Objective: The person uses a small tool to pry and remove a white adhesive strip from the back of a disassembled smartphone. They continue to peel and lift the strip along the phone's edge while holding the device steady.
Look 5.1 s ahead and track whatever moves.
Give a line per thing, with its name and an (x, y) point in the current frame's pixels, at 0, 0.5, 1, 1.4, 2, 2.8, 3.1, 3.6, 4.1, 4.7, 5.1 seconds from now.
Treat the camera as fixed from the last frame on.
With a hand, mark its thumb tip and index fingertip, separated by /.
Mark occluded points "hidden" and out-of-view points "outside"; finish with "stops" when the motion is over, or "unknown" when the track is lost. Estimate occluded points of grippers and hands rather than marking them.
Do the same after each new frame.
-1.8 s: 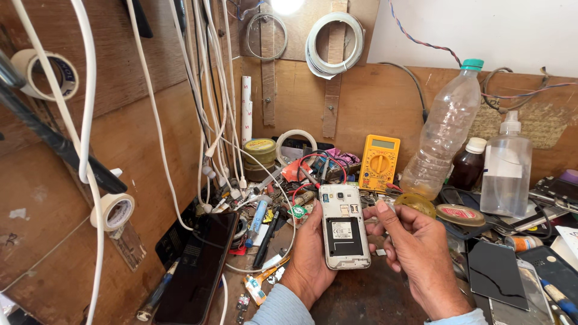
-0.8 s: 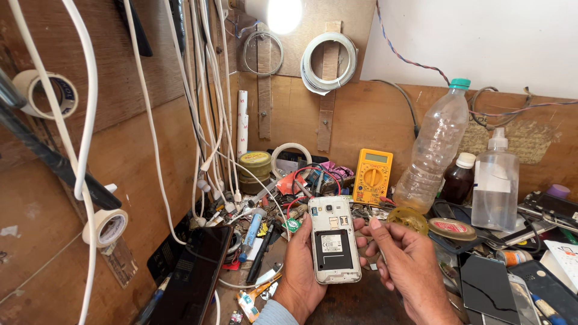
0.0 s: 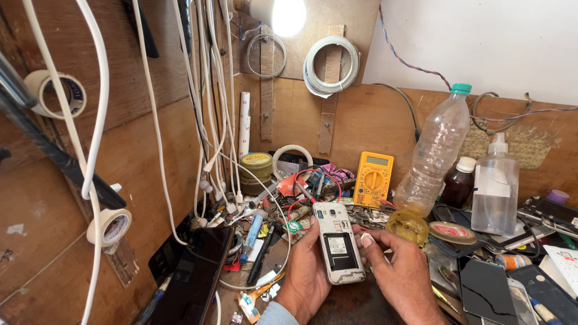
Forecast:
disassembled smartphone: (339, 243) (337, 243) (339, 242) (333, 237) (330, 238) (355, 233) (357, 236) (361, 237) (359, 241) stops
small metal pry tool with blue and yellow tape: (383, 250) (382, 251) (383, 248) (374, 266) (366, 270) (400, 279) (402, 277) (403, 272) (402, 269) (402, 275) (401, 275)
left hand: (312, 219)/(342, 216) (312, 218)/(344, 216) (310, 220)/(341, 219) (306, 215)/(340, 212) (306, 215)/(335, 213) (344, 240)/(344, 222) (347, 242)/(343, 223) (353, 244)/(353, 226) (353, 248)/(352, 229) (350, 243)/(348, 229) (348, 246)/(346, 228)
right hand: (366, 241)/(368, 239) (362, 238)/(366, 237) (363, 236)/(367, 233) (351, 250)/(345, 234) (342, 255)/(335, 237) (374, 237)/(372, 241) (378, 239)/(380, 245) (370, 239)/(374, 248) (367, 239)/(373, 249) (374, 242)/(382, 245) (373, 244)/(380, 247)

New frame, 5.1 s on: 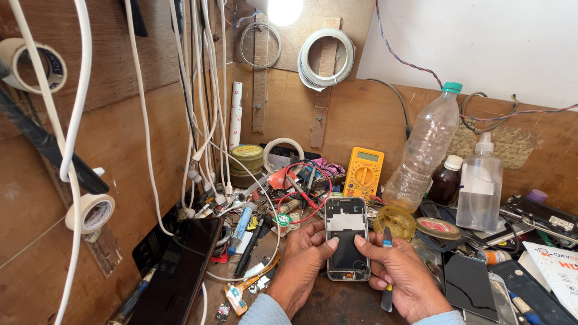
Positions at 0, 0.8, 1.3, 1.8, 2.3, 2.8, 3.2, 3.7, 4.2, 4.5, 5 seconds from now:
disassembled smartphone: (348, 238) (345, 242) (339, 243) (339, 246) (337, 247) (342, 249) (341, 253) (343, 256) stops
small metal pry tool with blue and yellow tape: (387, 270) (388, 270) (387, 270) (386, 270) (385, 271) (387, 272) (388, 270) (386, 242) (376, 241) (375, 242) (371, 244)
right hand: (360, 239)/(368, 242) (366, 230)/(371, 244) (361, 234)/(360, 240) (360, 239)/(360, 247) (358, 239)/(359, 246) (359, 240)/(360, 247) (358, 230)/(359, 249) (367, 234)/(370, 230) (359, 236)/(363, 228) stops

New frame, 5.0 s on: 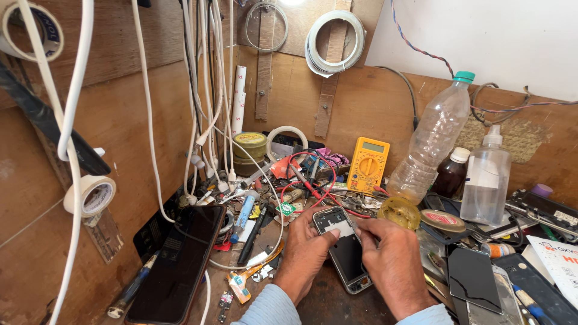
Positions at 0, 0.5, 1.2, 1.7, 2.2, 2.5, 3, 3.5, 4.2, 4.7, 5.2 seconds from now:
small metal pry tool with blue and yellow tape: (372, 237) (381, 254) (381, 239) (375, 235) (370, 235) (373, 240) (374, 249) (376, 251) (372, 248) stops

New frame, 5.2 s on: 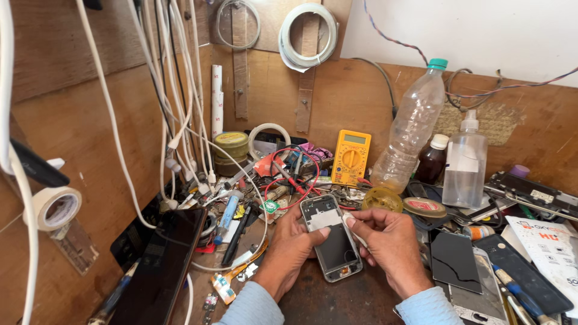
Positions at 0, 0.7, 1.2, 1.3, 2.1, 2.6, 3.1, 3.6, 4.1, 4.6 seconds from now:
disassembled smartphone: (331, 237) (331, 237) (332, 238) (331, 238) (332, 238) (333, 240) (331, 238) (318, 223) (313, 214) (315, 208)
small metal pry tool with blue and yellow tape: (360, 239) (366, 241) (364, 224) (364, 224) (359, 219) (366, 237) (359, 235) (366, 235) (366, 246) (364, 226)
left hand: (328, 232)/(322, 204) (326, 231)/(323, 205) (328, 234)/(317, 195) (328, 234)/(317, 194) (329, 233)/(319, 195) (329, 234)/(320, 196) (327, 232)/(316, 197) (309, 216)/(306, 201) (305, 207)/(301, 194) (314, 221)/(307, 201)

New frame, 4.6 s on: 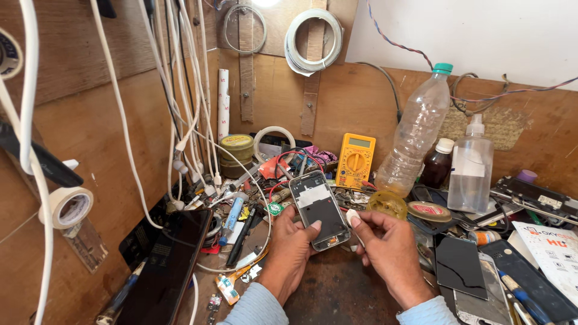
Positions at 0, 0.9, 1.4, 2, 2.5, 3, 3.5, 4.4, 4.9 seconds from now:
small metal pry tool with blue and yellow tape: (368, 229) (363, 228) (363, 228) (356, 231) (362, 226) (363, 241) (363, 224) (361, 229) (359, 230)

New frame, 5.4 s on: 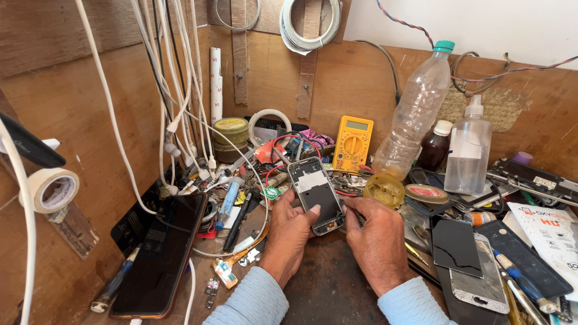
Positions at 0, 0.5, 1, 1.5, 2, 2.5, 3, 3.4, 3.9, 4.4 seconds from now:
disassembled smartphone: (316, 196) (316, 197) (314, 194) (321, 206) (322, 207) (321, 207) (321, 209) (323, 210) (315, 204) (306, 196)
small metal pry tool with blue and yellow tape: (358, 215) (357, 214) (359, 225) (359, 208) (360, 210) (352, 211) (353, 223) (364, 230) (367, 224) (365, 213)
right hand: (346, 210)/(346, 199) (345, 207)/(346, 205) (347, 201)/(345, 198) (349, 204)/(351, 196) (348, 207)/(350, 198) (346, 209)/(346, 201) (344, 207)/(344, 207) (349, 209)/(348, 208) (355, 202)/(355, 200) (350, 210)/(352, 206)

